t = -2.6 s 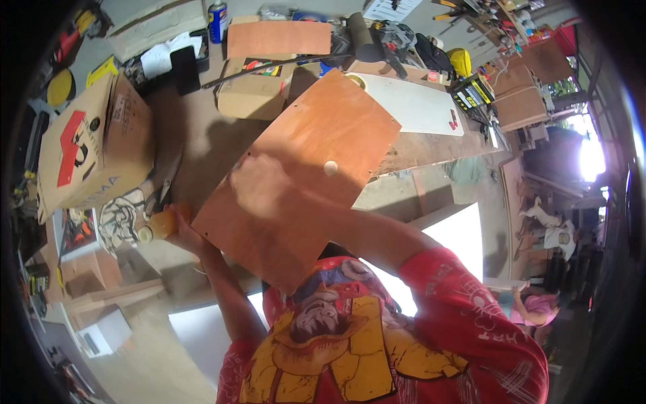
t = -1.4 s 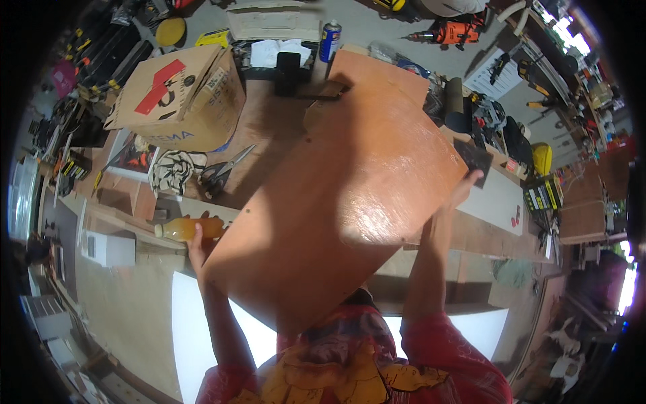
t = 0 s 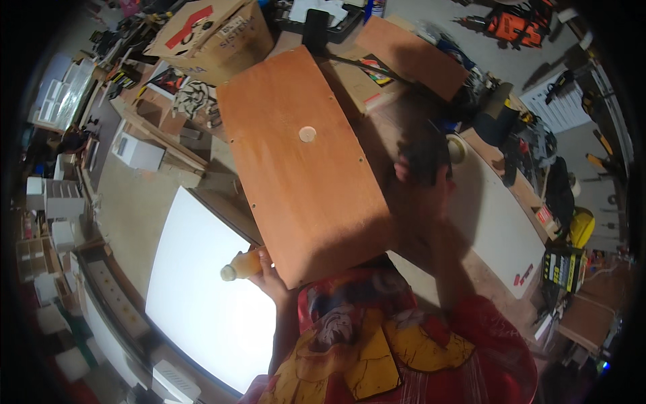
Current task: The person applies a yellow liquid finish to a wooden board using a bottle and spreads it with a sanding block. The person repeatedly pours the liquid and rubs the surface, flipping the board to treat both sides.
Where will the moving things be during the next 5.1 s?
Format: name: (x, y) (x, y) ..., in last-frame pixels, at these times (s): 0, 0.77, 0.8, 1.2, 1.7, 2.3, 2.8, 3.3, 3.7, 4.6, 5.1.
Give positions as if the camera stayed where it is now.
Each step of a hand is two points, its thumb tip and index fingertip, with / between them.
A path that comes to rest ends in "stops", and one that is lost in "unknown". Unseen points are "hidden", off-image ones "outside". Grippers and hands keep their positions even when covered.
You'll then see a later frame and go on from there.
small bottle of yellow liquid: (245, 265) (258, 217) (246, 210) (243, 159) (339, 202) (339, 196) (325, 180) (342, 199) (340, 203) (304, 166) (306, 135)
flat dark square scraper: (422, 154) (497, 183) (498, 186) (484, 242) (474, 282) (474, 287) (463, 288) (464, 286) (465, 288) (449, 249) (401, 176)
plywood box with a round hole: (305, 170) (331, 151) stops
left hand: (261, 255)/(248, 251) (276, 224)/(253, 208) (266, 221)/(245, 201) (232, 173)/(236, 144) (313, 191)/(346, 182) (325, 181)/(351, 178) (303, 171)/(333, 164) (320, 183)/(347, 180) (329, 182)/(342, 181) (309, 183)/(315, 159) (297, 150)/(303, 119)
right hand: (445, 161)/(416, 149) (510, 200)/(497, 180) (510, 202)/(498, 183) (495, 262)/(493, 242) (484, 304)/(480, 283) (485, 301)/(478, 287) (474, 300)/(464, 288) (475, 299)/(465, 287) (475, 300)/(468, 288) (436, 265)/(444, 248) (389, 193)/(395, 172)

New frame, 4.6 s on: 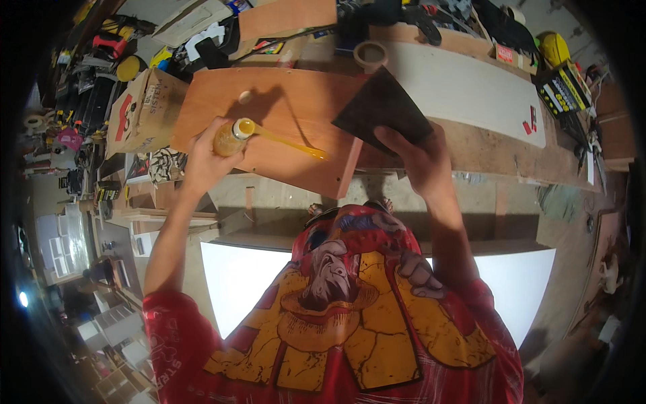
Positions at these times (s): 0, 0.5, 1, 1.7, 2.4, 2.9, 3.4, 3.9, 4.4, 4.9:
small bottle of yellow liquid: (231, 138) (219, 118) (167, 140) (154, 143) (149, 156) (156, 166) (155, 175) (150, 167) (158, 179) (164, 185)
flat dark square scraper: (383, 111) (267, 82) (262, 108) (338, 145) (290, 130) (264, 123) (229, 124) (202, 127) (304, 143) (288, 112)
left hand: (244, 149)/(235, 129) (222, 133)/(210, 110) (183, 143)/(173, 138) (167, 140)/(163, 138) (160, 152)/(157, 149) (166, 162)/(163, 158) (166, 170)/(163, 169) (160, 163)/(157, 159) (171, 175)/(168, 173) (180, 180)/(175, 178)
right hand: (382, 133)/(381, 115) (265, 99)/(267, 85) (271, 120)/(265, 105) (328, 154)/(346, 163) (197, 120)/(206, 117) (263, 141)/(271, 133) (278, 110)/(290, 114) (203, 131)/(210, 131) (318, 144)/(303, 142) (312, 113)/(301, 110)

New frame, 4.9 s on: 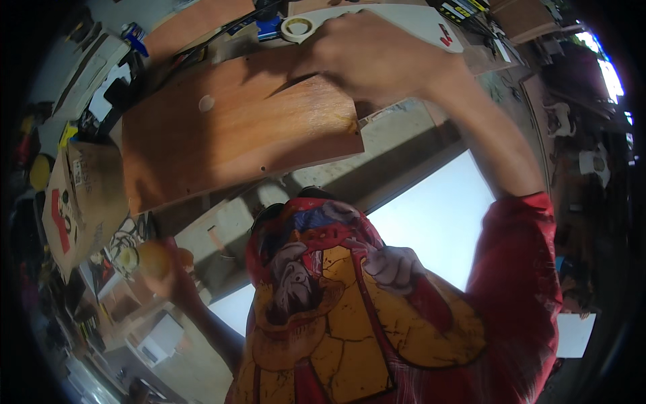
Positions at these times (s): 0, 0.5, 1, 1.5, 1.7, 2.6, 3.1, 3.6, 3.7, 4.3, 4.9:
small bottle of yellow liquid: (152, 259) (173, 276) (138, 269) (120, 260) (121, 269) (130, 276) (142, 275) (155, 309) (154, 310) (150, 309) (144, 311)
flat dark square scraper: (300, 77) (345, 98) (275, 110) (199, 135) (171, 146) (387, 111) (352, 94) (265, 97) (243, 101) (158, 152) (187, 140)
left hand: (169, 240)/(161, 242) (184, 258)/(174, 261) (148, 256)/(139, 255) (129, 252)/(121, 251) (130, 259)/(126, 258) (136, 265)/(133, 266) (153, 264)/(145, 262) (162, 294)/(155, 297) (162, 295)/(156, 298) (158, 295)/(150, 298) (150, 297)/(145, 300)
right hand: (333, 68)/(313, 71) (365, 111)/(359, 102) (322, 132)/(334, 133) (141, 201)/(146, 196) (173, 156)/(182, 146) (390, 105)/(392, 90) (352, 89)/(357, 79) (265, 92)/(270, 74) (244, 98)/(247, 78) (158, 154)/(155, 134) (185, 144)/(178, 131)

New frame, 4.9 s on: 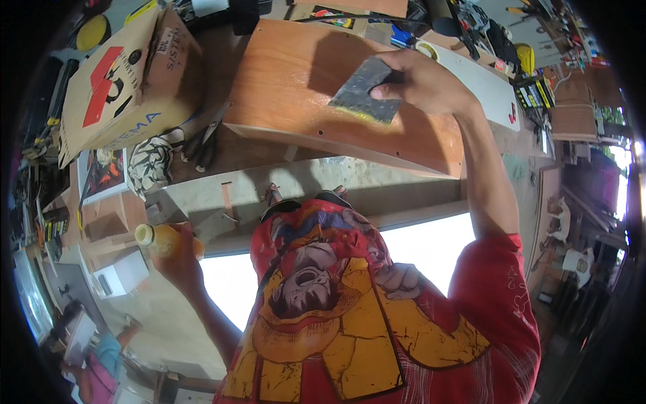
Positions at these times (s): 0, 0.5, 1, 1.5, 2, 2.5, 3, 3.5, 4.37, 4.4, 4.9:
small bottle of yellow liquid: (167, 240) (179, 199) (164, 199) (164, 198) (176, 182) (184, 181) (183, 192) (189, 195) (201, 184) (201, 184) (203, 177)
flat dark square scraper: (367, 91) (388, 122) (381, 97) (349, 95) (398, 144) (419, 98) (386, 110) (385, 117) (415, 163) (415, 171) (435, 114)
left hand: (185, 226)/(174, 227) (202, 191)/(191, 190) (184, 195)/(172, 191) (184, 189)/(173, 185) (200, 176)/(187, 170) (209, 179)/(191, 167) (210, 187)/(191, 179) (216, 189)/(203, 183) (229, 179)/(215, 175) (228, 179)/(214, 176) (232, 176)/(213, 164)
right hand: (368, 94)/(358, 77) (400, 131)/(401, 119) (385, 99)/(386, 82) (354, 107)/(352, 89) (398, 155)/(389, 136) (422, 96)/(426, 79) (386, 110)/(381, 87) (385, 115)/(382, 93) (437, 177)/(429, 154) (432, 186)/(423, 162) (437, 117)/(436, 101)

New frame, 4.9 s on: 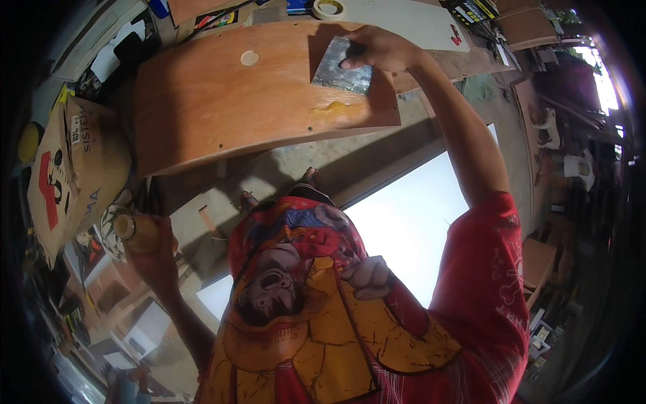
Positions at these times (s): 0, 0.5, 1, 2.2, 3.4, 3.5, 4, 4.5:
small bottle of yellow liquid: (142, 233) (141, 242) (145, 240) (149, 237) (158, 213) (159, 216) (146, 217) (143, 203)
flat dark square scraper: (343, 67) (337, 92) (350, 118) (335, 132) (395, 127) (409, 141) (367, 90) (348, 78)
left hand: (164, 221)/(147, 217) (163, 229)/(148, 228) (165, 227)/(152, 227) (167, 225)/(152, 223) (177, 201)/(163, 198) (177, 201)/(163, 201) (166, 203)/(153, 202) (175, 175)/(162, 178)
right hand: (344, 69)/(340, 53) (338, 88)/(330, 70) (367, 133)/(352, 117) (361, 141)/(343, 136) (408, 133)/(394, 129) (421, 128)/(402, 126) (401, 87)/(372, 87) (375, 69)/(353, 74)

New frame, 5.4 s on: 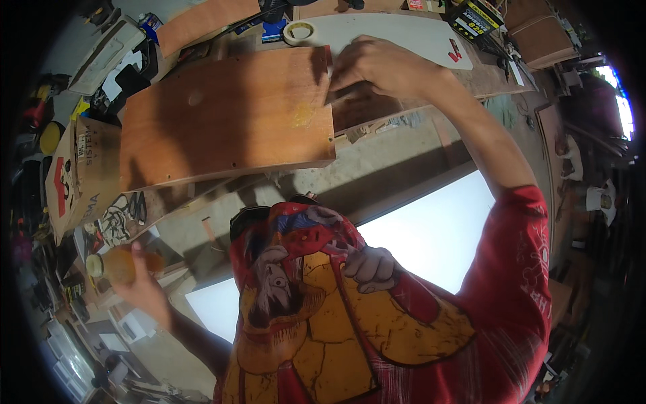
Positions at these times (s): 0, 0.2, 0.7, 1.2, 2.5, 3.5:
small bottle of yellow liquid: (121, 265) (115, 268) (143, 305) (124, 280) (100, 245) (78, 210)
flat dark square scraper: (332, 86) (296, 120) (330, 102) (283, 122) (290, 53) hidden
left hand: (135, 244)/(127, 245) (129, 245)/(120, 247) (148, 283)/(137, 284) (137, 261)/(126, 258) (114, 232)/(105, 229) (87, 206)/(83, 195)
right hand: (361, 85)/(328, 92) (318, 98)/(291, 118) (372, 89)/(334, 96) (316, 102)/(288, 114) (297, 71)/(305, 71) (245, 77)/(255, 76)

